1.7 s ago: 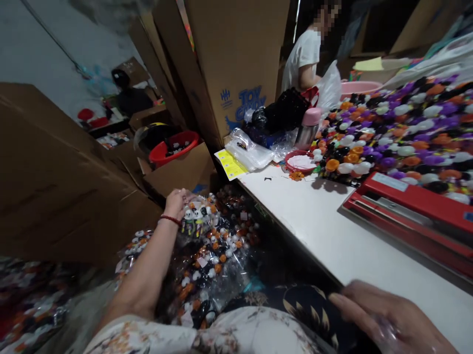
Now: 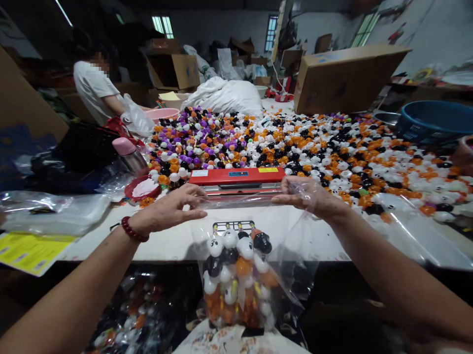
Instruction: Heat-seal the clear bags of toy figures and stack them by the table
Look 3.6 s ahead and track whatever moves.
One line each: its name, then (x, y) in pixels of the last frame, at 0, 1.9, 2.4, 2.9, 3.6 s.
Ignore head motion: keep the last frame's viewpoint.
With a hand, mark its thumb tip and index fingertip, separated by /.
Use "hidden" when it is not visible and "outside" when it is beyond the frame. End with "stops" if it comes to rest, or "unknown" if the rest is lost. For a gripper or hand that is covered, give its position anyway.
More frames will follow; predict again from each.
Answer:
clear bag of toy figures: (238, 270) hidden (242, 242) (240, 230) (241, 232)

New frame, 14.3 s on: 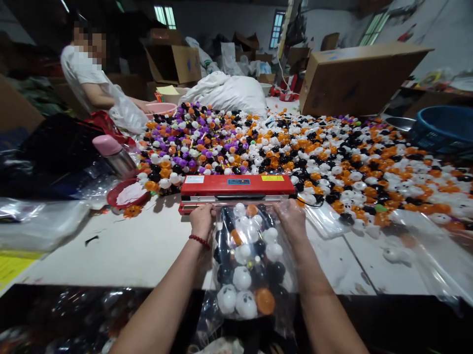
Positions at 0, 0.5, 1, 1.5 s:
left hand: (213, 206)/(214, 210) (205, 196)/(207, 196) (212, 200)/(210, 201) (230, 168)/(226, 172)
right hand: (275, 201)/(277, 205) (255, 199)/(261, 202) (257, 202)/(261, 203) unknown

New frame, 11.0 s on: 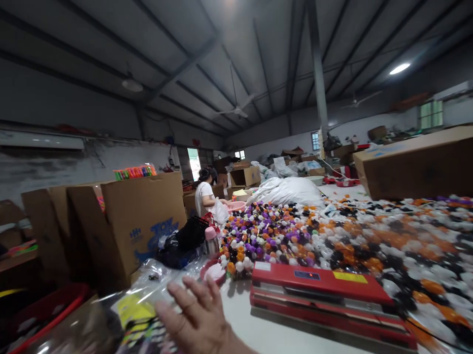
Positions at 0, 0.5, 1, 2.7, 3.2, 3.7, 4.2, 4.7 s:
clear bag of toy figures: (140, 320) (243, 313) outside outside outside outside stops
red heat sealer: (318, 297) (318, 297) (318, 297) (318, 297) (318, 297) (318, 297) (302, 271) (297, 271)
right hand: outside/(155, 313) (280, 324)/(294, 326) unknown

